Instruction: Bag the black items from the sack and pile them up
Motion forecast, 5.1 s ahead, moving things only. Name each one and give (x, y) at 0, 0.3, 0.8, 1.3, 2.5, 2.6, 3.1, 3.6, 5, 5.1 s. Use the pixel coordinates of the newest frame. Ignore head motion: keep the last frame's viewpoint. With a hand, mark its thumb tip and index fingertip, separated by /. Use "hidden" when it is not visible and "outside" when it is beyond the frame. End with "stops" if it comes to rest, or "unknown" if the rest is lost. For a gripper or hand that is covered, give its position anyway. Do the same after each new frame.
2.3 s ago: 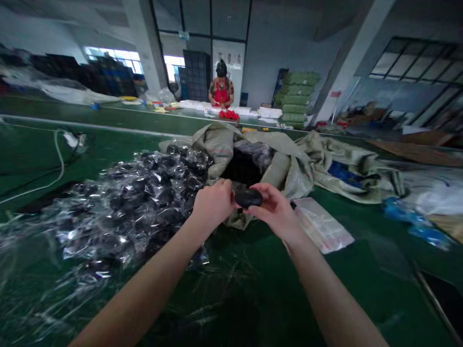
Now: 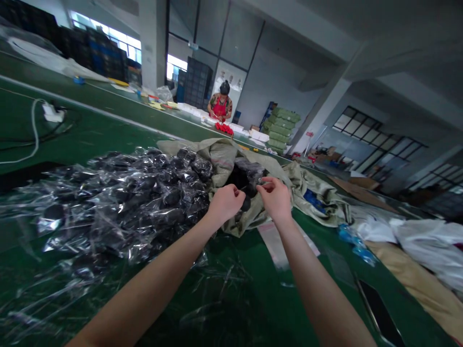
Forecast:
black oval item: (245, 203) (239, 206) (238, 204) (237, 212) (239, 228) (240, 229) (241, 232) (244, 235) (249, 242) (250, 241)
clear plastic bag: (247, 197) (242, 198) (241, 197) (242, 203) (243, 220) (244, 221) (244, 222) (244, 227) (250, 234) (250, 234)
left hand: (239, 193)/(239, 198) (235, 190)/(235, 195) (236, 187)/(236, 192) (241, 197)/(237, 204) (244, 203)/(238, 210) (245, 204)/(239, 211) (247, 206)/(241, 213) (244, 205)/(238, 213) (253, 220)/(252, 223) (253, 218)/(252, 222)
right hand: (258, 187)/(259, 181) (252, 186)/(253, 180) (249, 185)/(251, 179) (251, 191)/(251, 184) (254, 222)/(252, 224) (256, 222)/(252, 224) (253, 229)/(256, 231) (260, 225)/(257, 226) stops

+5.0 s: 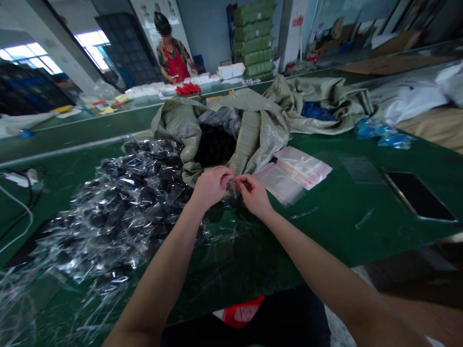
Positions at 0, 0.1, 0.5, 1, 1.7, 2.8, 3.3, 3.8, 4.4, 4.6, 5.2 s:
black oval item: (235, 200) (235, 199) (238, 196) (242, 193) (236, 187) (237, 186) (234, 179) (235, 179) (233, 180) (231, 183) (175, 161)
clear plastic bag: (233, 192) (233, 192) (237, 183) (238, 179) (232, 187) (236, 186) (232, 179) (233, 180) (232, 181) (230, 184) (175, 160)
left hand: (230, 177)/(233, 180) (228, 175)/(231, 179) (179, 149)/(178, 160) (230, 185)/(229, 189) (220, 179)/(218, 185) (228, 188)/(223, 189) (225, 184)/(222, 187) (225, 183)/(223, 186) (224, 175)/(224, 183) (222, 177)/(220, 185) (174, 162)/(166, 160)
right hand: (237, 182)/(234, 183) (238, 182)/(234, 183) (247, 173)/(246, 174) (253, 167)/(253, 168) (241, 177)/(243, 177) (250, 180)/(244, 180) (251, 169)/(247, 165) (243, 177)/(242, 176) (241, 180)/(241, 175) (240, 184)/(241, 179) (249, 180)/(249, 179)

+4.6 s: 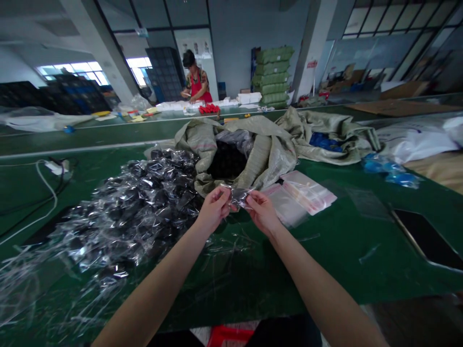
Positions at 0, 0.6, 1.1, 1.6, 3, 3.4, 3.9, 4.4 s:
black oval item: (239, 197) (191, 170) hidden hidden hidden hidden hidden hidden
clear plastic bag: (238, 198) (191, 169) hidden hidden hidden hidden hidden hidden
black oval item: hidden hidden hidden (237, 158) (252, 225) stops
clear plastic bag: hidden hidden (273, 196) (277, 193) (248, 189) (254, 193) (251, 193) (248, 197)
left hand: (232, 190)/(229, 197) (190, 171)/(184, 168) (230, 173)/(227, 171) (238, 163)/(232, 158) (244, 182)/(241, 183) (252, 199)/(252, 195) (253, 194)/(251, 191) (244, 191)/(243, 193)
right hand: (247, 198)/(248, 194) (255, 196)/(254, 196) (273, 202)/(275, 204) (287, 189)/(288, 189) (256, 190)/(265, 185) (258, 186)/(257, 190) (255, 190)/(253, 194) (253, 192)/(254, 197)

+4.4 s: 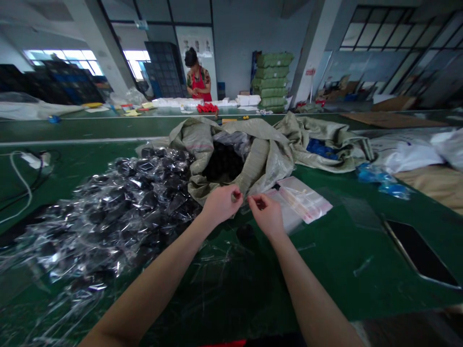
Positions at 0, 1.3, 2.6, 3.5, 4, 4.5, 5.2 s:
clear plastic bag: (245, 203) (222, 192) (219, 186) (215, 190) (216, 188) (214, 188) (210, 186)
left hand: (241, 197)/(239, 200) (216, 182)/(214, 182) (206, 178)/(204, 183) (210, 184)/(207, 188) (209, 183)/(206, 187) (202, 182)/(199, 188) (195, 187)/(195, 196)
right hand: (250, 199)/(250, 204) (226, 198)/(225, 192) (229, 194)/(227, 196) (225, 196)/(218, 194) (229, 197)/(226, 200) (227, 201)/(225, 203) (222, 214)/(218, 218)

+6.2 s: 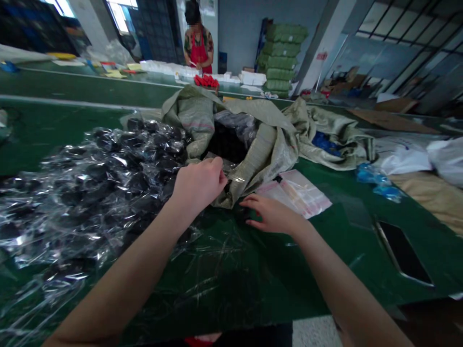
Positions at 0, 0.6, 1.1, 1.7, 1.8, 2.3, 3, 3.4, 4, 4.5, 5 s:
black oval item: (250, 215) (241, 218) (260, 181) (263, 194) (265, 218) (280, 206) (233, 191) (232, 188) (234, 184) (231, 182) (230, 172)
clear plastic bag: (231, 184) (228, 185) (230, 186) (227, 187) (224, 189) (225, 189) (221, 191) (221, 194) (226, 192) (229, 186) (231, 176)
left hand: (219, 174)/(216, 173) (220, 178)/(216, 178) (222, 179)/(218, 179) (221, 174)/(218, 177) (220, 174)/(216, 177) (220, 175)/(216, 177) (218, 175)/(216, 177) (221, 177)/(217, 179) (225, 177)/(221, 182) (223, 169)/(220, 175) (217, 164)/(217, 172)
right hand: (250, 219)/(241, 206) (242, 226)/(237, 214) (254, 192)/(261, 171) (265, 206)/(260, 185) (268, 229)/(256, 210) (280, 219)/(277, 193) (230, 201)/(238, 187) (231, 196)/(236, 182) (230, 192)/(236, 179) (228, 191)/(234, 171) (241, 166)/(240, 162)

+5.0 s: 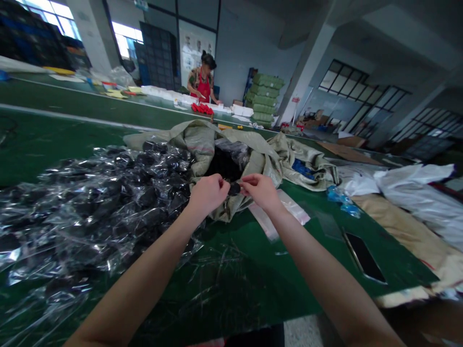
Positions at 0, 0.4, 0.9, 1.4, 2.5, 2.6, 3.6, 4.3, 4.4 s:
black oval item: (234, 189) (227, 193) hidden hidden (229, 213) (229, 212) (223, 199) (225, 199) (227, 199)
clear plastic bag: (234, 192) (232, 184) (231, 184) (233, 185) (228, 202) (228, 202) (224, 191) stops
left hand: (224, 182)/(222, 189) (224, 183)/(223, 190) (221, 174)/(222, 184) (227, 184)/(226, 191) (226, 187)/(224, 188) (226, 187)/(224, 188) (220, 174)/(217, 185) (215, 174)/(214, 185) (214, 172)/(212, 180)
right hand: (242, 184)/(241, 181) (243, 172)/(241, 171) (239, 172)/(240, 166) (238, 174)/(239, 170) (232, 210)/(234, 210) (229, 209)/(231, 208) (242, 183)/(240, 183) (238, 186)/(235, 186) (237, 185)/(234, 186)

